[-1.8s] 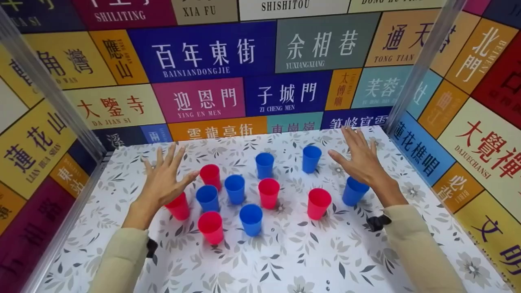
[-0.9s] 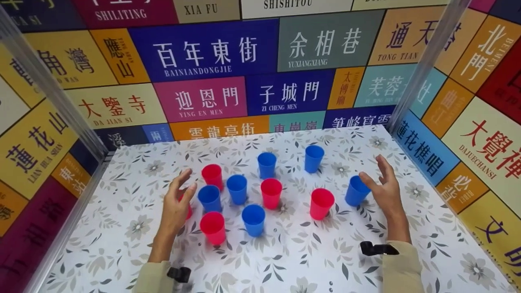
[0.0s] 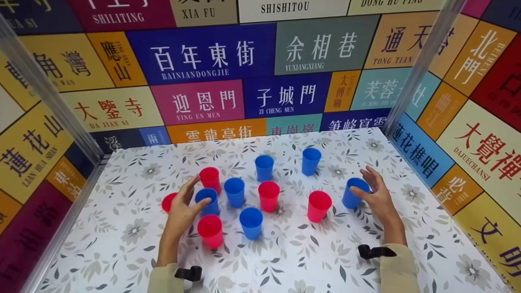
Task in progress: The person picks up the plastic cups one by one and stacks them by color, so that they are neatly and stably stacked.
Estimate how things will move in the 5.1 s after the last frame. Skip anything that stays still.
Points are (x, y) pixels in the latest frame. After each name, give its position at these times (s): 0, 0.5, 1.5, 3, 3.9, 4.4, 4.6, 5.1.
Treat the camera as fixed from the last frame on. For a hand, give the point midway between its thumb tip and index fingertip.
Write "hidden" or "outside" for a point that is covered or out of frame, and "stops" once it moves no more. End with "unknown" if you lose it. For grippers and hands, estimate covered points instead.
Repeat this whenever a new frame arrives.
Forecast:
blue plastic cup: (208, 201) (207, 201) (208, 200) (230, 177) (282, 165) (322, 173) (333, 172) (352, 168)
left hand: (210, 182) (213, 188) (213, 188) (238, 165) (293, 150) (334, 160) (343, 158) (362, 156)
right hand: (365, 174) (362, 178) (361, 184) stops

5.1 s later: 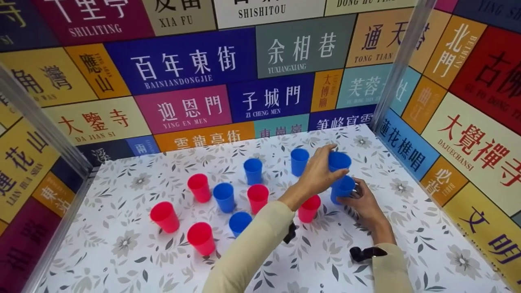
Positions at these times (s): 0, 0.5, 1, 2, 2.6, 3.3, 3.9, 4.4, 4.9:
blue plastic cup: (339, 166) (344, 167) (345, 172) (343, 185) stops
left hand: (346, 154) (351, 154) (352, 159) (330, 169) (303, 177) (245, 200) (243, 206) (246, 216) (247, 219)

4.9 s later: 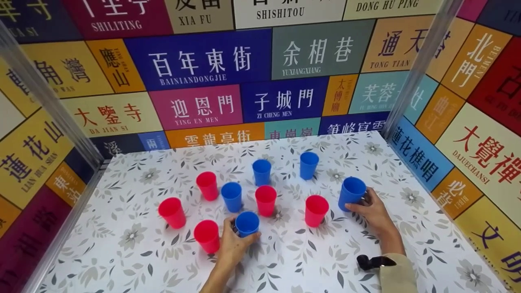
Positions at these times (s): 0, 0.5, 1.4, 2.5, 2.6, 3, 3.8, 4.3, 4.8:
blue plastic cup: (247, 227) (254, 224) (270, 221) (341, 176) (345, 173) (353, 166) (354, 173) (353, 181) (354, 186)
left hand: (254, 220) (262, 217) (278, 215) (347, 171) (350, 167) (357, 160) (359, 165) (360, 174) (358, 178)

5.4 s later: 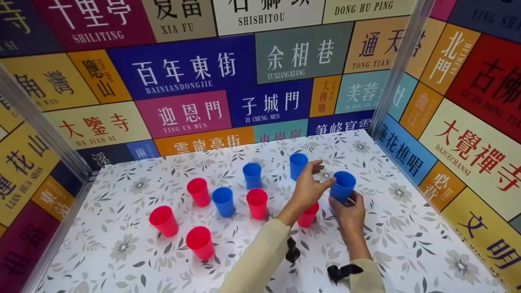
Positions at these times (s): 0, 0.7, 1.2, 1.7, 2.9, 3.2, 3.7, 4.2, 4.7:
blue plastic cup: (223, 201) (223, 201) (223, 201) (223, 201) (223, 200) (223, 199) (229, 186) (244, 170) (280, 165)
left hand: (333, 165) (273, 166) (236, 180) (229, 188) (228, 192) (228, 193) (235, 180) (250, 164) (288, 159)

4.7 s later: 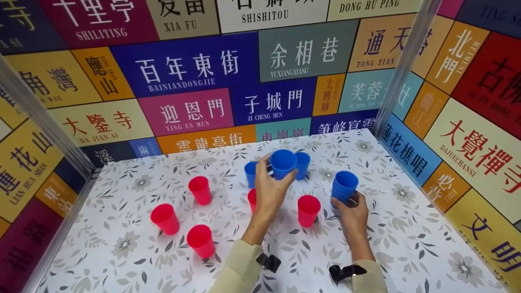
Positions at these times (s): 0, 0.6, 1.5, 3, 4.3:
blue plastic cup: (282, 164) (332, 164) (344, 164) (346, 181) (346, 181)
left hand: (290, 158) (338, 157) (349, 157) (336, 160) (301, 152)

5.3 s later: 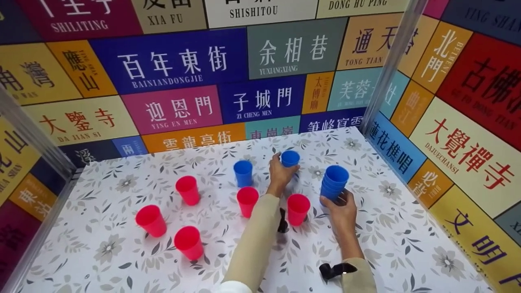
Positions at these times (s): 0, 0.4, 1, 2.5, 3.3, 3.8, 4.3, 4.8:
blue plastic cup: (290, 161) (291, 161) (294, 159) (326, 150) (336, 151) (338, 163) (336, 175) (336, 175)
left hand: (293, 155) (295, 155) (299, 152) (331, 139) (341, 143) (343, 155) (337, 159) (304, 156)

